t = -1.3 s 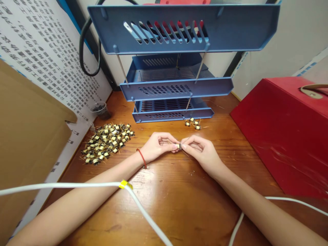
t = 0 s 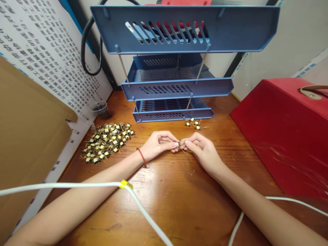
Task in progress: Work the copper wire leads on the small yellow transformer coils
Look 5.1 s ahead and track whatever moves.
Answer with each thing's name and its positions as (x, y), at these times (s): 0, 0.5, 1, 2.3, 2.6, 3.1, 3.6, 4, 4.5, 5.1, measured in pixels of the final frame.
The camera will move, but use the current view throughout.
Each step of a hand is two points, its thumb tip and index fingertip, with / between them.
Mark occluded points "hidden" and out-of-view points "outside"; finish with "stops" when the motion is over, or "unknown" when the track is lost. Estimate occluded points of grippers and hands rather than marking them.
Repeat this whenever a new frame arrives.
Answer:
small yellow transformer coil with copper leads: (178, 145) (180, 147) (179, 147) (178, 144) (176, 138) (178, 141) stops
left hand: (181, 146)/(178, 144) (181, 147)/(179, 146) (181, 148)/(178, 146) (178, 144)/(177, 143) (177, 138)/(174, 138) (179, 142)/(176, 140) (181, 144)/(178, 143) (182, 144)/(177, 143) stops
right hand: (186, 141)/(189, 144) (181, 144)/(182, 154) (181, 147)/(179, 154) (185, 140)/(183, 146) (191, 140)/(190, 141) (184, 144)/(183, 145) (186, 144)/(186, 148) (186, 145)/(185, 149) (185, 145)/(184, 149) (183, 147)/(181, 151)

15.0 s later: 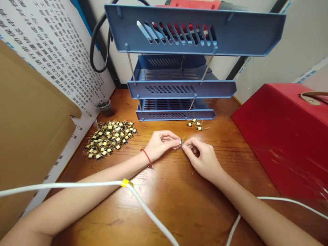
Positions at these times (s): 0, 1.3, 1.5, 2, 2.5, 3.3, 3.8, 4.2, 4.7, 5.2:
right hand: (184, 146)/(184, 150) (187, 142)/(186, 143) (185, 144)/(184, 144) (185, 145)/(184, 147) (184, 145)/(184, 147) (185, 144)/(184, 144) (185, 145)/(183, 147) stops

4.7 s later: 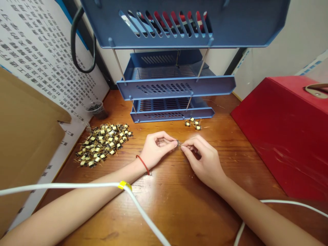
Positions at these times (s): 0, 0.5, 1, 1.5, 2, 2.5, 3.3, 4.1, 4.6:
small yellow transformer coil with copper leads: (178, 143) (179, 144) (180, 146) (180, 147) (178, 144) (180, 148) (180, 149) (179, 146) (179, 145)
left hand: (181, 144)/(174, 144) (182, 145)/(176, 145) (183, 147)/(179, 145) (184, 148)/(179, 146) (181, 145)/(175, 145) (182, 149)/(178, 148) (182, 151)/(179, 150) (181, 146)/(178, 145) (182, 146)/(178, 145)

